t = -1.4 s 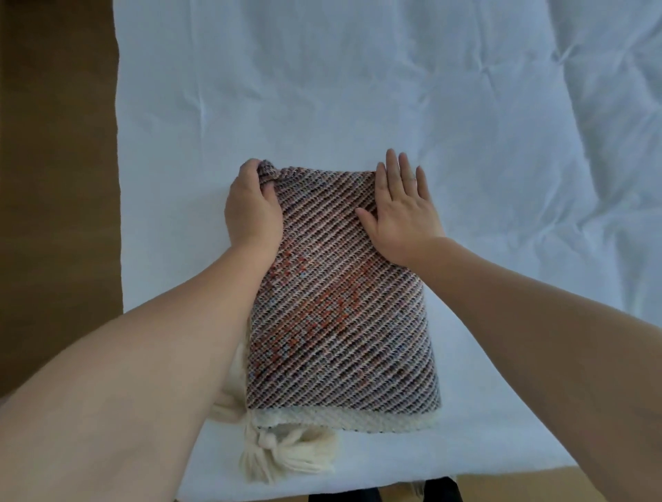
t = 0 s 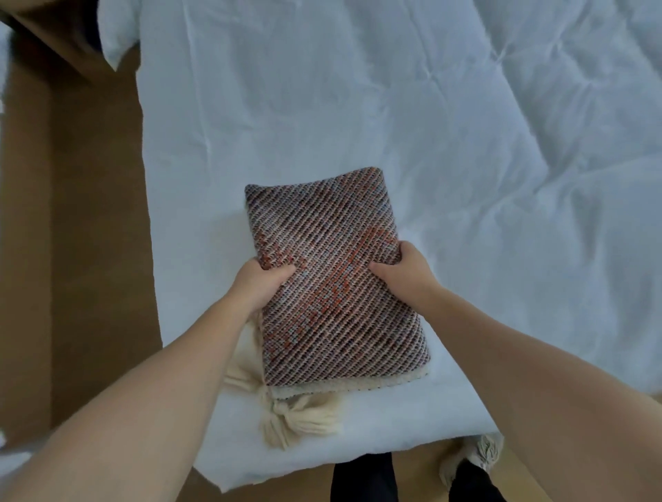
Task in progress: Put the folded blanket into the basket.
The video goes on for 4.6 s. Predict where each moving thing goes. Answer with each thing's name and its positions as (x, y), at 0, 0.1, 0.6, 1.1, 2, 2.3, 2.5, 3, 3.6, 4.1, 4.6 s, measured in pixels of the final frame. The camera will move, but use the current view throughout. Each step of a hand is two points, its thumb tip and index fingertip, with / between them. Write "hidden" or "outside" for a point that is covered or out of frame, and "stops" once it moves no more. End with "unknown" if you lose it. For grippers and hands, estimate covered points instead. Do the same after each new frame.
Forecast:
folded knitted blanket with tassels: (333, 282) (343, 289) outside hidden hidden hidden hidden hidden hidden hidden hidden
left hand: (300, 267)/(289, 261) (310, 273)/(301, 259) outside unknown
right hand: (369, 262)/(383, 250) (377, 263)/(386, 250) outside unknown

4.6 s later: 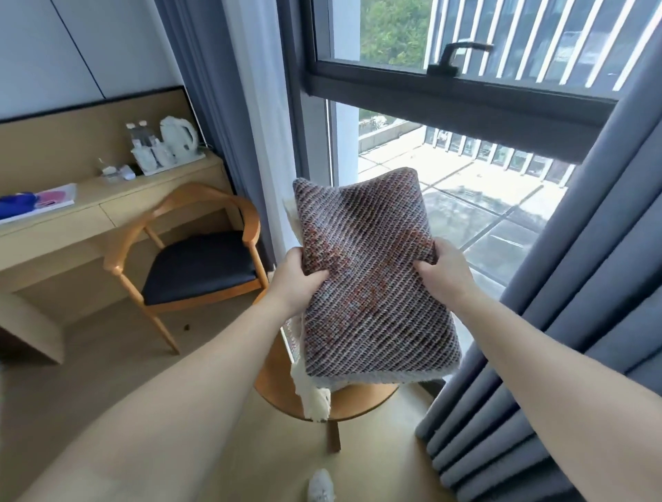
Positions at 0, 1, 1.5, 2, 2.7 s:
folded knitted blanket with tassels: (371, 277) (331, 293) (324, 313) (325, 320) (319, 314)
left hand: (329, 267)/(315, 249) (302, 295)/(295, 295) (295, 313)/(282, 301) (305, 300)/(289, 291) (318, 326)/(302, 314)
right hand: (417, 260)/(415, 248) (350, 273)/(349, 269) (345, 296)/(345, 291) (320, 288)/(324, 273) (345, 321)/(350, 308)

